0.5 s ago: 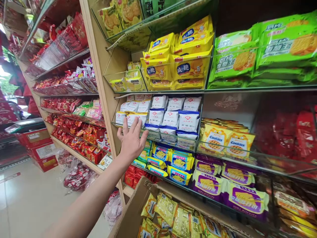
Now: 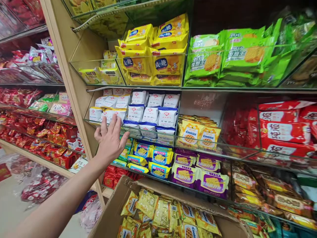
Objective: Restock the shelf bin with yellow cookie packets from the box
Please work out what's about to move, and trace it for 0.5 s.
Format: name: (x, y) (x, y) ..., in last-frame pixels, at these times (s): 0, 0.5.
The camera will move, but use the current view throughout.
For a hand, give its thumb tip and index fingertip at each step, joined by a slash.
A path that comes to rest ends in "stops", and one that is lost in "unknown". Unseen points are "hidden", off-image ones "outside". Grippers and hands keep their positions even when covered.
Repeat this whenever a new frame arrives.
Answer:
left hand: (127, 131)/(120, 117) outside/(184, 203)

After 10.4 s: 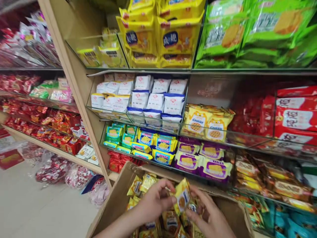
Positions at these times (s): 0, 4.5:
left hand: (181, 202)/(174, 197) (189, 193)/(185, 175)
right hand: (188, 209)/(189, 189) (199, 205)/(195, 189)

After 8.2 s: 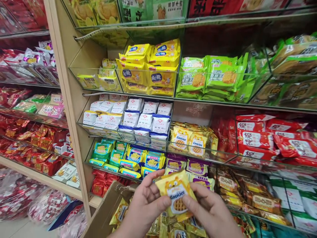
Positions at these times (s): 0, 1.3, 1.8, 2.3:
yellow cookie packet: (177, 195) hidden hidden (210, 140)
right hand: (182, 197)/(176, 189) (212, 136)/(208, 136) (213, 144)/(208, 138) (207, 135)/(203, 132)

